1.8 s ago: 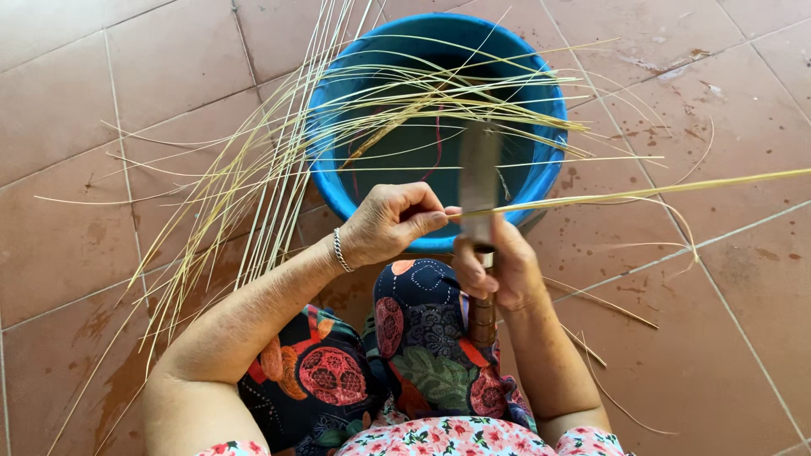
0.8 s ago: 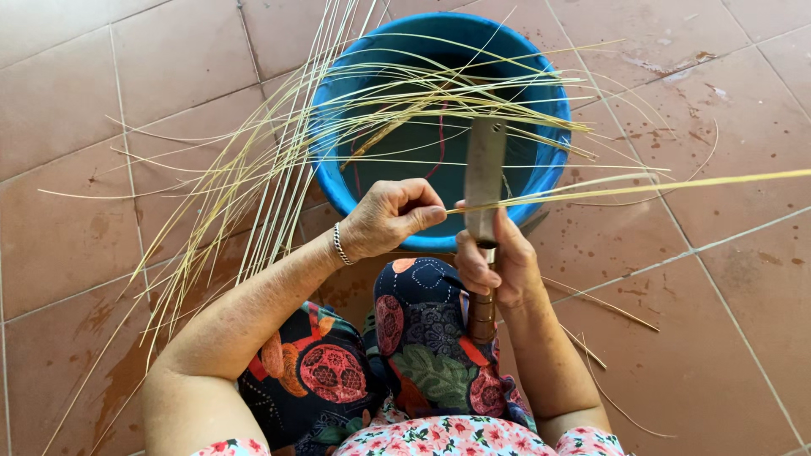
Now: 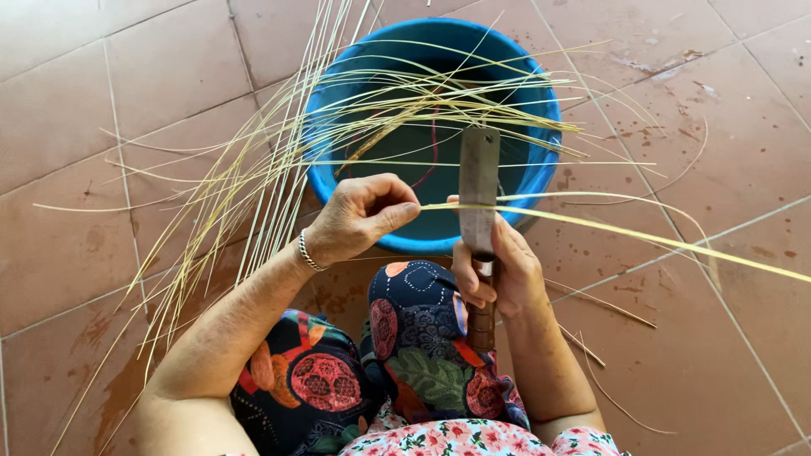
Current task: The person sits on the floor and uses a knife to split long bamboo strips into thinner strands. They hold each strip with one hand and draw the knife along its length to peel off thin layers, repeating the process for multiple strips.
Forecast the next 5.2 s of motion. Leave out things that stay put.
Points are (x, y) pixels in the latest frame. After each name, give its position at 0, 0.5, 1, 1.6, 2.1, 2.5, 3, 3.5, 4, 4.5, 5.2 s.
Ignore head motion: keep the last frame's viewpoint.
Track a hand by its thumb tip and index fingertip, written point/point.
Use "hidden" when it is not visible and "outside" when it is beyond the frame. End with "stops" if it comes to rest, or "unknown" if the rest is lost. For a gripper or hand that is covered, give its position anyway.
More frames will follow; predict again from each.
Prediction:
cleaver knife with wooden handle: (479, 234) (466, 237) (488, 228) (468, 230) (459, 233) (487, 218) (492, 214) (450, 221) (448, 238) (390, 224) (422, 268)
long pale bamboo strip: (608, 228) (601, 192) (581, 204) (573, 213) (599, 204) (578, 204) (588, 196) (600, 195) (547, 135) (388, 136) hidden
left hand: (416, 211)/(416, 211) (439, 217)/(441, 215) (425, 215)/(426, 212) (433, 216)/(433, 212) (436, 219)/(436, 216) (419, 213)/(420, 208) (414, 209)/(414, 208) (423, 191)/(408, 147) (465, 150)/(465, 160) (396, 83)/(397, 85) (303, 115)/(299, 121)
right hand: (501, 220)/(448, 204) (488, 221)/(447, 211) (518, 213)/(467, 196) (499, 215)/(465, 211) (481, 215)/(446, 215) (513, 199)/(468, 191) (518, 196)/(476, 189) (465, 198)/(442, 205) (439, 192)/(419, 196) (397, 224)/(387, 219) (432, 277)/(418, 271)

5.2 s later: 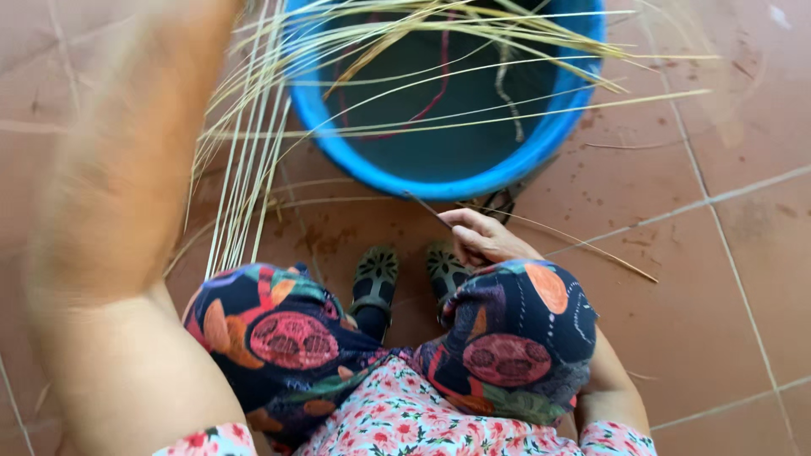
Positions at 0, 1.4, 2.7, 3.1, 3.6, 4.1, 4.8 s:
cleaver knife with wooden handle: (441, 219) (607, 240) (736, 180) (711, 190) (784, 326) (652, 311) (680, 310)
slender tan bamboo strip: (570, 238) (570, 238) (570, 238) (570, 238) (570, 238) (570, 238) (556, 246)
slender tan bamboo strip: (636, 354) (636, 354) (636, 354) (636, 354) (636, 354) (636, 354) (563, 231)
thin curled bamboo shaving: hidden hidden hidden (765, 161) (802, 353) (803, 344) (803, 344)
left hand: (316, 24)/(309, 31) (508, 26)/(513, 1) (523, 67)/(521, 67) (513, 69)/(509, 69) (478, 45)/(476, 48) (502, 213)/(507, 215) (467, 237)/(470, 236)
right hand: (453, 231)/(436, 222) (608, 226)/(602, 213) (759, 161)/(741, 126) (696, 168)/(673, 175) (802, 299)/(783, 306) (641, 295)/(638, 301) (623, 273)/(632, 269)

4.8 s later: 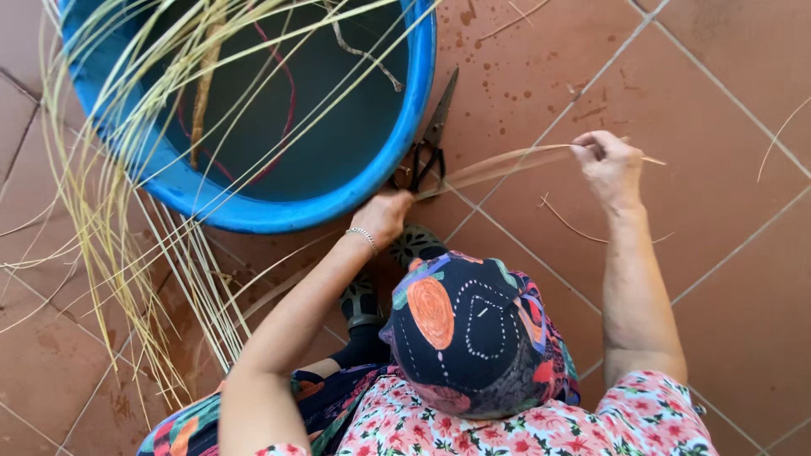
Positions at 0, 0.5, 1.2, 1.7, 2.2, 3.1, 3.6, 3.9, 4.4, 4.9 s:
cleaver knife with wooden handle: (645, 159) (658, 155) (528, 145) (475, 68) (545, 44) (391, 106) (490, 75) (538, 71) (447, 103) (372, 197)
slender tan bamboo strip: (488, 165) (373, 140) (353, 141) (339, 142) (281, 125) (259, 151) (308, 147) (309, 134) (349, 123) (318, 160)
slender tan bamboo strip: (424, 194) (410, 143) hidden hidden hidden hidden hidden hidden hidden hidden
left hand: (403, 209)/(407, 204) (279, 168)/(280, 168) (145, 55)/(148, 58) (243, 199)/(246, 194) (102, 232)/(90, 229) (250, 163)/(248, 157) (261, 175)/(256, 169) (242, 170)/(243, 168) (345, 139)/(338, 105) (318, 172)/(318, 159)
right hand: (576, 145)/(583, 135) (618, 138)/(622, 129) (508, 143)/(505, 116) (459, 29)/(442, 26) (536, 7)/outside (349, 113)/(337, 102) (445, 66)/(448, 75) (510, 53)/(507, 61) (396, 106)/(398, 110) (379, 194)/(339, 136)

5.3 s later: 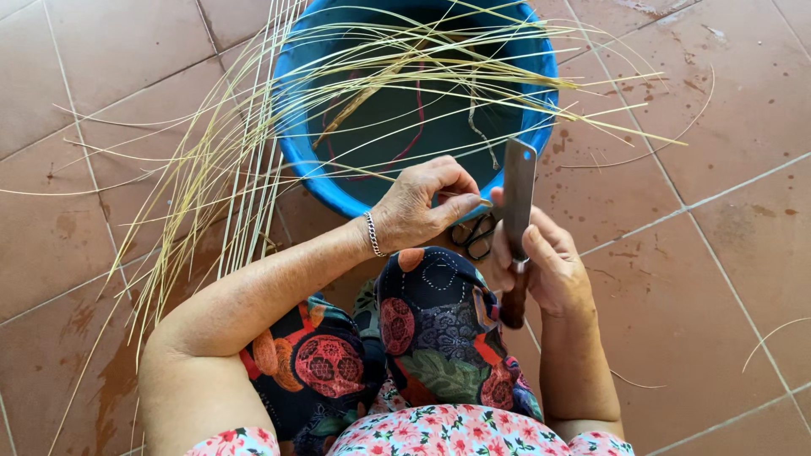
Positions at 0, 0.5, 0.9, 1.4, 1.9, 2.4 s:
cleaver knife with wooden handle: (516, 232) (556, 272) (551, 272) (546, 262) (557, 274) (568, 278)
slender tan bamboo strip: (475, 199) (478, 111) (503, 169) (431, 168) hidden hidden
bunch of yellow bamboo strands: (327, 86) (327, 86) (327, 86) (327, 86) (321, 74) (347, 45)
left hand: (473, 201)/(471, 196) (523, 101)/(520, 101) (487, 167)/(491, 94) (388, 149)/(400, 133) (345, 58)/outside (385, 77)/outside
right hand: (536, 228)/(498, 196) (546, 264)/(564, 251) (538, 284)/(570, 262) (536, 289)/(575, 263) (542, 289)/(581, 267) (552, 294)/(591, 270)

